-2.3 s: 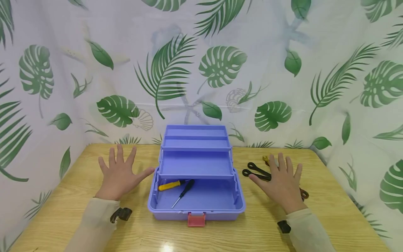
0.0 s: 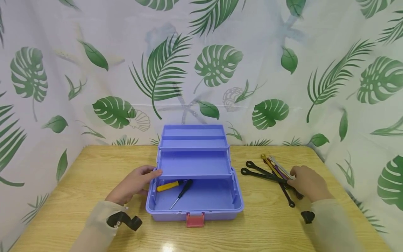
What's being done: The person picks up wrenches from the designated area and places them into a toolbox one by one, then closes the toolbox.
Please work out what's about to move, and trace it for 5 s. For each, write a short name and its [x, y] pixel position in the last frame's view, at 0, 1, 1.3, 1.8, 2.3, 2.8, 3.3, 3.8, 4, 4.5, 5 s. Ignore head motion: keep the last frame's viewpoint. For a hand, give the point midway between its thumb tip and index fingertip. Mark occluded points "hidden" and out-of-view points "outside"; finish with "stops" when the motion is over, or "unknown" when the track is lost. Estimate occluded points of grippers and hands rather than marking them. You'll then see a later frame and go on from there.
black combination wrench: [268, 177] [269, 177] [268, 175] [266, 170] [262, 169] [262, 165] [263, 156] [261, 153] [260, 153] [256, 153] [252, 153]
right hand: [288, 175] [287, 180] [286, 177] [277, 170] [274, 172] [274, 166] [275, 161] [275, 159] [274, 159] [272, 158] [269, 157]

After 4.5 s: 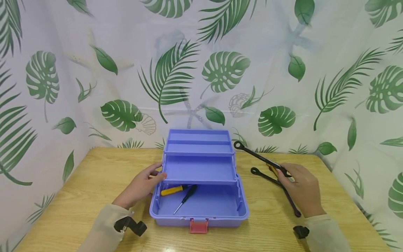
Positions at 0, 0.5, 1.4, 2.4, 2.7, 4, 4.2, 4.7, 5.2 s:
black combination wrench: [262, 159] [258, 159] [245, 166] [238, 170] [233, 173] [206, 175] [204, 177] stops
right hand: [278, 165] [276, 164] [264, 169] [258, 172] [255, 173] [228, 172] [228, 172] [241, 171] [288, 163]

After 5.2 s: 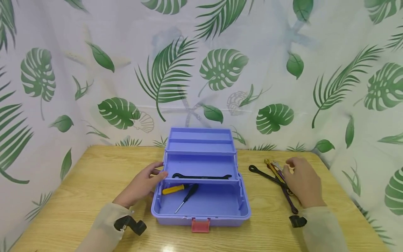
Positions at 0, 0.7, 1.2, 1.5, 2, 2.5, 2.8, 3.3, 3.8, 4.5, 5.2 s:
right hand: [285, 161] [291, 185] [291, 186] [291, 186] [290, 186] [289, 185] [287, 181] [277, 183] [277, 185] [276, 186] [280, 185]

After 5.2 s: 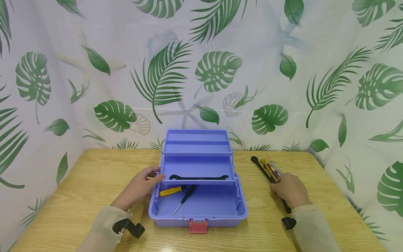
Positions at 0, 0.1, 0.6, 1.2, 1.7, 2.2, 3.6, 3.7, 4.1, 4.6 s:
black combination wrench: [270, 178] [270, 178] [268, 170] [264, 174] [261, 172] [261, 168] [262, 153] [262, 152] [259, 148] [256, 146]
right hand: [276, 185] [276, 184] [273, 176] [269, 177] [271, 176] [271, 170] [273, 158] [273, 157] [273, 155] [272, 154]

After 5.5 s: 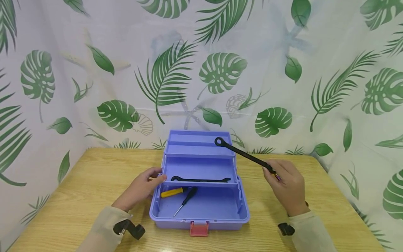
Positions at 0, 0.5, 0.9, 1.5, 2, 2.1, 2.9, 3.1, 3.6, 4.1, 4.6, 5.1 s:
black combination wrench: [246, 155] [239, 161] [231, 168] [226, 172] [216, 175] [212, 175] [203, 174] stops
right hand: [265, 162] [260, 164] [253, 169] [248, 171] [236, 172] [233, 172] [225, 172] [227, 173] [255, 165] [285, 169] [298, 179] [296, 187]

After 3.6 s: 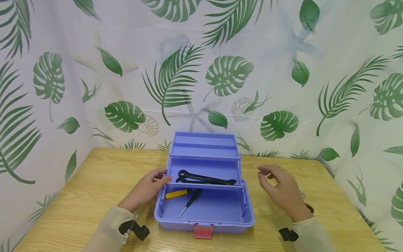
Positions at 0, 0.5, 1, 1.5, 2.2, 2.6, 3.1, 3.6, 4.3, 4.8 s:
small silver wrench: [291, 182] [291, 182] [291, 182] [295, 182] [296, 183] [297, 182] [296, 183] [300, 185] stops
right hand: [260, 168] [290, 173] [303, 183] [301, 192] [301, 191] [299, 192] [299, 191] [299, 196] [303, 191] [300, 188]

